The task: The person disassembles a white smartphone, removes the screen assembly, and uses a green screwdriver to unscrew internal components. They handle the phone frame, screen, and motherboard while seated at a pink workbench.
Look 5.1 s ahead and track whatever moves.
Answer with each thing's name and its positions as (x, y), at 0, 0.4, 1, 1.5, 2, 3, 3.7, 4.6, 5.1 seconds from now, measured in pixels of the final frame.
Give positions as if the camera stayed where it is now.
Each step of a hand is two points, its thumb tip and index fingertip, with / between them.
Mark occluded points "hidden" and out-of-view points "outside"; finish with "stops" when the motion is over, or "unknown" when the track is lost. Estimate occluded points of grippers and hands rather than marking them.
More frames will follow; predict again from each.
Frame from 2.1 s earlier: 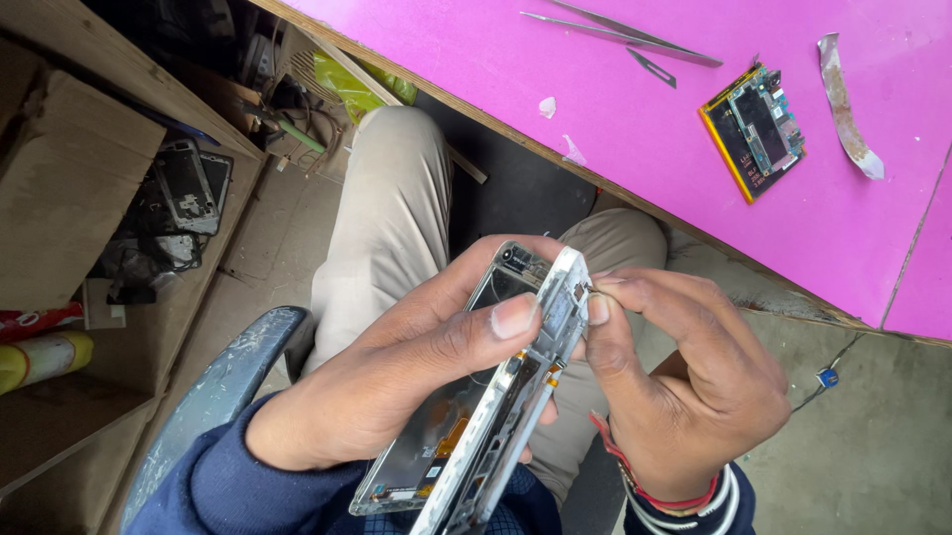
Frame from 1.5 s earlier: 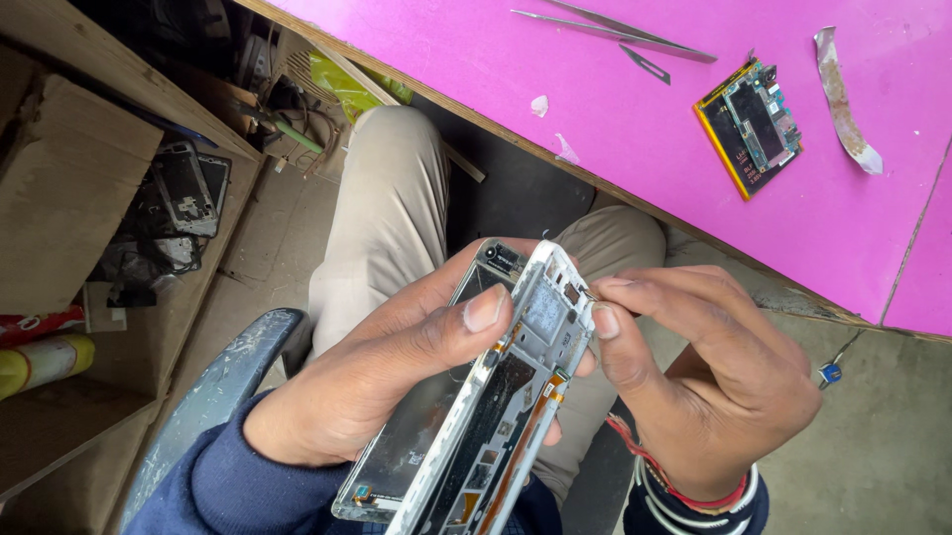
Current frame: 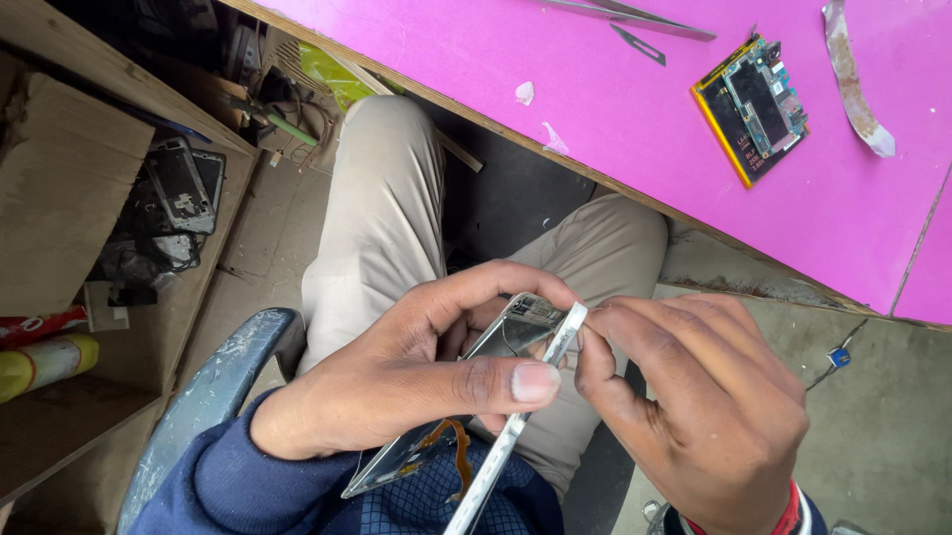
white phone frame: (515, 428) (490, 413) (500, 431) (476, 417) (487, 429) (579, 358) (631, 406) (652, 372) (646, 375)
phone screen assembly with orange flex cable: (446, 419) (433, 415) (458, 380) (412, 414) (419, 420) (482, 350) (485, 400) (358, 223) outside
left hand: (541, 370)/(568, 309) (517, 356)/(558, 289) (532, 397)/(574, 309) (463, 327)/(552, 287) (490, 351)/(565, 309) (562, 447)/(551, 254) (567, 472)/(530, 300) (240, 130)/(369, 101) outside
right hand: (581, 335)/(602, 317) (578, 315)/(611, 286) (562, 329)/(596, 310) (614, 327)/(589, 293) (605, 335)/(584, 308) (539, 420)/(612, 279) (597, 431)/(744, 350) (708, 403)/(618, 281) (723, 409)/(636, 279)

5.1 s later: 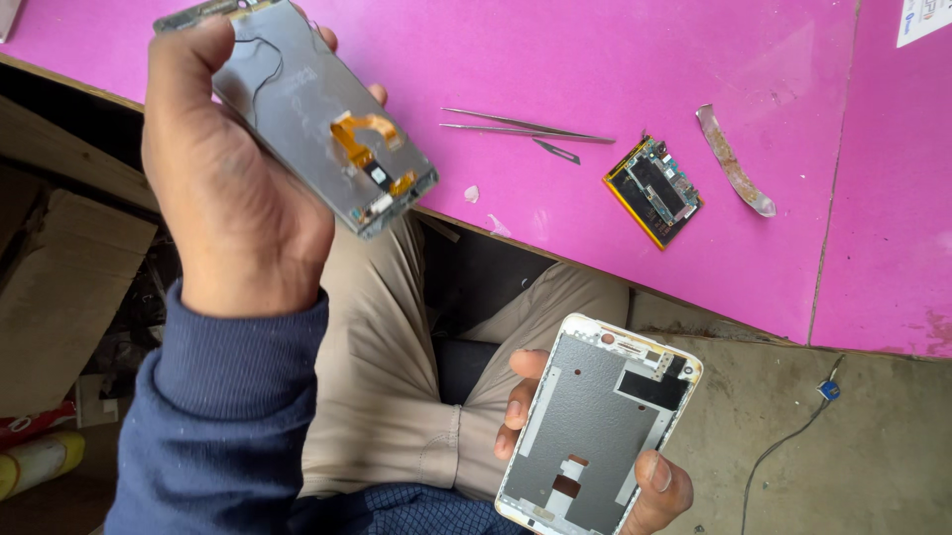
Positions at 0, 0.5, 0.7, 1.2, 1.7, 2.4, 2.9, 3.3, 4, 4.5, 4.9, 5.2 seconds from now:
white phone frame: (598, 428) (595, 438) (585, 439) (521, 425) (477, 397) (425, 370) (404, 285) (417, 299) (405, 303) stops
phone screen assembly with orange flex cable: (305, 111) (322, 22) (327, 28) (293, 39) stops
small scalpel blade: (556, 150) (556, 150) (556, 150) (556, 150) (556, 150) (556, 150) (545, 195) (527, 269) (436, 239) (426, 245) stops
left hand: (211, 43)/(254, 29) outside outside (377, 270)/(477, 254) (399, 309)/(515, 299) (346, 287)/(448, 256) (310, 203)/(417, 158) (327, 239)/(426, 180) (338, 260)/(441, 196) (343, 260)/(447, 197) (349, 262)/(453, 199) (352, 261)/(453, 200)
right hand: (663, 455)/(584, 338) (688, 459)/(597, 344) (674, 453)/(581, 342) (595, 406)/(510, 347) (543, 372)/(494, 339) (589, 330)/(576, 291) (505, 258)/(540, 196) (522, 274)/(541, 257) (422, 259)/(440, 238) (421, 267)/(441, 241) (420, 272)/(440, 246) (425, 277)/(442, 248)

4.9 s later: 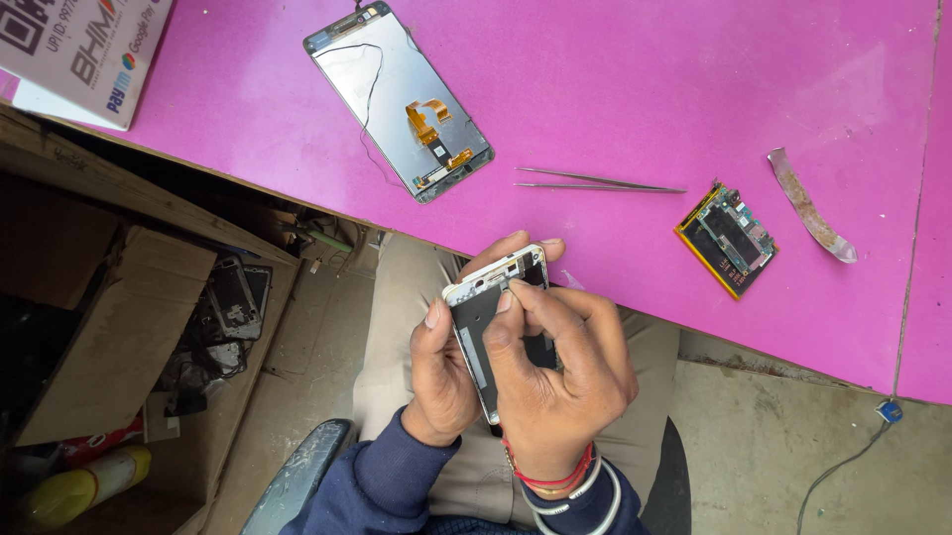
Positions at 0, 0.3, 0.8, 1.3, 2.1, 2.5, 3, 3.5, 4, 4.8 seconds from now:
white phone frame: (482, 342) (481, 341) (501, 337) (501, 380) (509, 386) (510, 371) (482, 359) (499, 362) (491, 364) (483, 340)
small scalpel blade: (507, 281) (502, 281) (605, 232) (624, 208) (624, 208) (624, 208) (579, 246) (533, 283) (511, 287) hidden
left hand: (433, 300)/(520, 235) (436, 299)/(520, 235) (429, 277)/(520, 231) (481, 301)/(552, 276) (485, 297)/(562, 261) (472, 285)/(545, 248) (403, 256)/(523, 229) (419, 287)/(525, 250) (425, 298)/(528, 265) (423, 295)/(529, 266)
right hand: (495, 307)/(518, 284) (500, 311)/(519, 286) (611, 253)/(631, 227) (561, 330)/(560, 302) (601, 344)/(593, 310) (608, 311)/(603, 282) (573, 302)/(595, 249) (551, 324)/(560, 295) (513, 304)/(528, 277) (461, 342)/(478, 311)

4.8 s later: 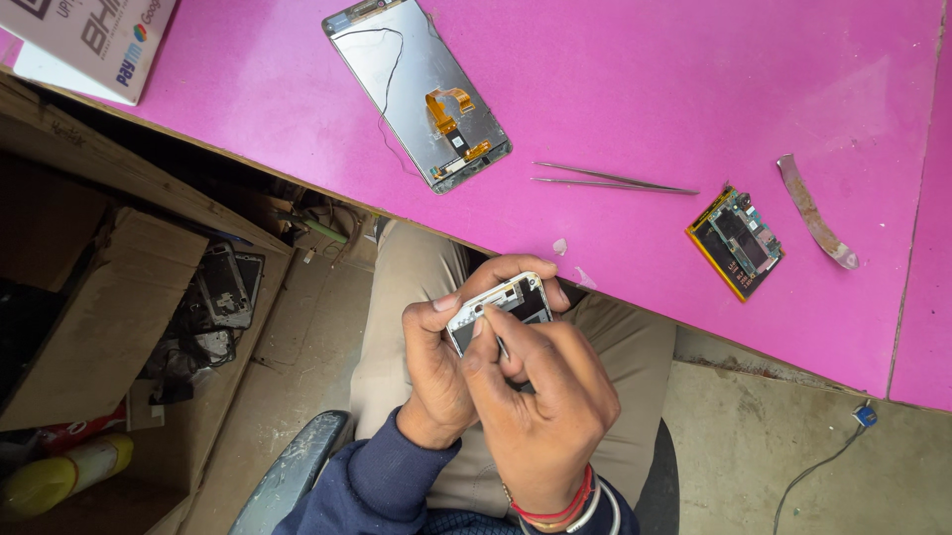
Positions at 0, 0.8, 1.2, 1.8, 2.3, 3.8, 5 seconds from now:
white phone frame: (498, 339) (510, 362) (508, 362) (499, 348) (502, 347) (503, 369) (496, 365)
right hand: (475, 340)/(496, 310) (543, 313)/(560, 284) (533, 321)/(555, 295) (492, 338)/(508, 316) (488, 341)/(503, 317) (508, 322)/(526, 308) (512, 325)/(528, 309)

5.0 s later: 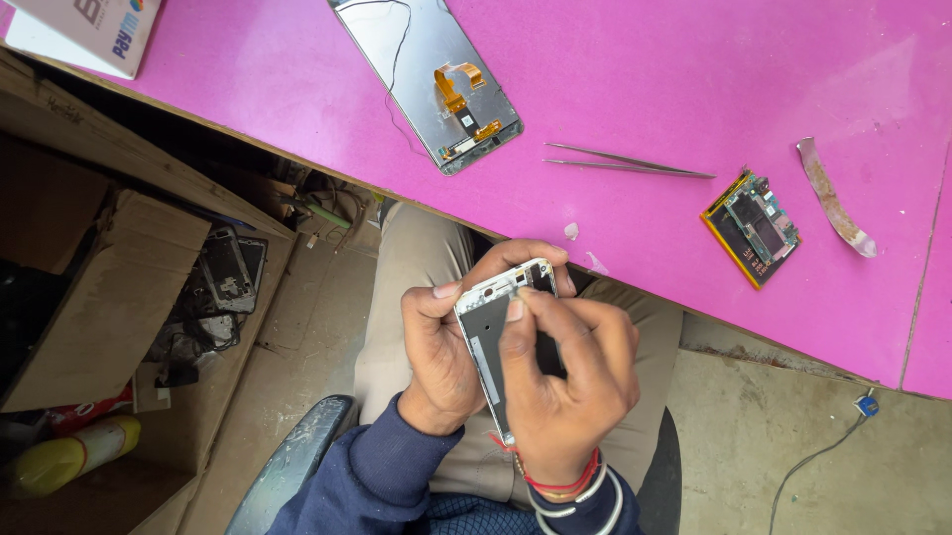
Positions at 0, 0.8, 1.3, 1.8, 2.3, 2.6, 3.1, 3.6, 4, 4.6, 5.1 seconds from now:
white phone frame: (503, 351) (507, 349) (511, 347) (489, 353) (491, 354) (486, 344) (484, 343) (475, 346) (480, 333) (492, 334) (476, 337)
small scalpel blade: (516, 288) (526, 285) (477, 304) (485, 281) (487, 276) (488, 265) (476, 280) (471, 289) (453, 330) (437, 376) (464, 303)
left hand: (442, 281)/(556, 260) (441, 277)/(557, 259) (460, 265)/(564, 256) (462, 241)/(564, 253) (462, 239)/(564, 251) (466, 224)/(566, 245) (462, 230)/(544, 254) (465, 220)/(563, 245) (462, 218)/(559, 244) (458, 217)/(554, 237) (458, 213)/(554, 238)
right hand: (519, 311)/(536, 294) (509, 311)/(525, 293) (476, 329)/(496, 303) (484, 312)/(503, 284) (485, 307)/(508, 279) (490, 298)/(501, 267) (485, 306)/(492, 278) (482, 306)/(496, 283) (463, 337)/(470, 321) (450, 381)/(455, 365) (473, 327)/(474, 298)

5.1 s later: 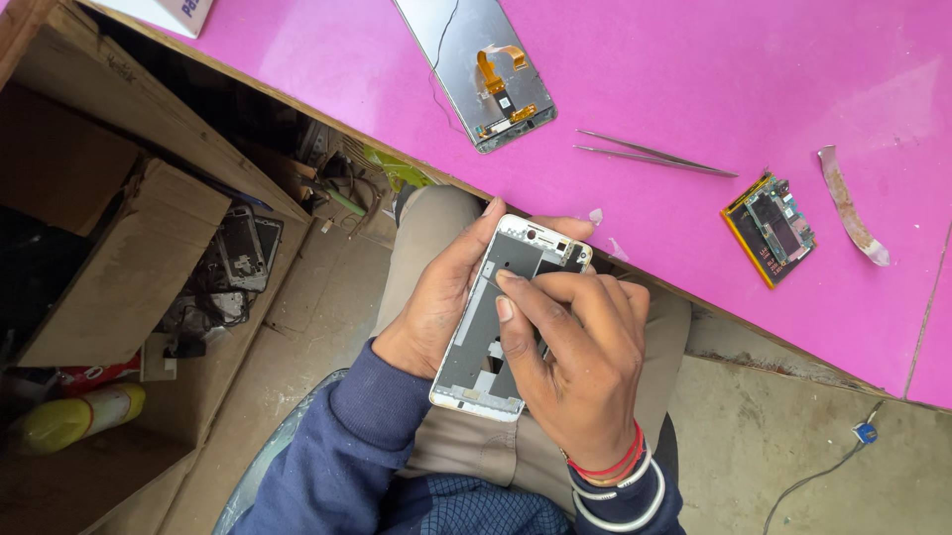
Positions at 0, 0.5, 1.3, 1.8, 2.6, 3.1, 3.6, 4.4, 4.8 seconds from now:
small scalpel blade: (494, 282) (496, 274) (466, 334) (501, 266) (494, 276) (525, 240) (523, 241) (429, 399) (469, 322)
left hand: (492, 199)/(583, 228) (493, 208)/(578, 237) (497, 200)/(587, 232) (499, 205)/(582, 235) (499, 203)/(580, 236) (498, 212)/(540, 247) (502, 212)/(537, 248) (499, 202)/(584, 238) (499, 204)/(581, 238)
right hand: (501, 307)/(505, 278) (509, 290)/(520, 266) (482, 343)/(492, 327) (505, 302)/(514, 283) (501, 310)/(504, 291) (528, 260)/(540, 243) (524, 262)/(533, 241) (438, 417)/(439, 395) (474, 357)/(479, 334)

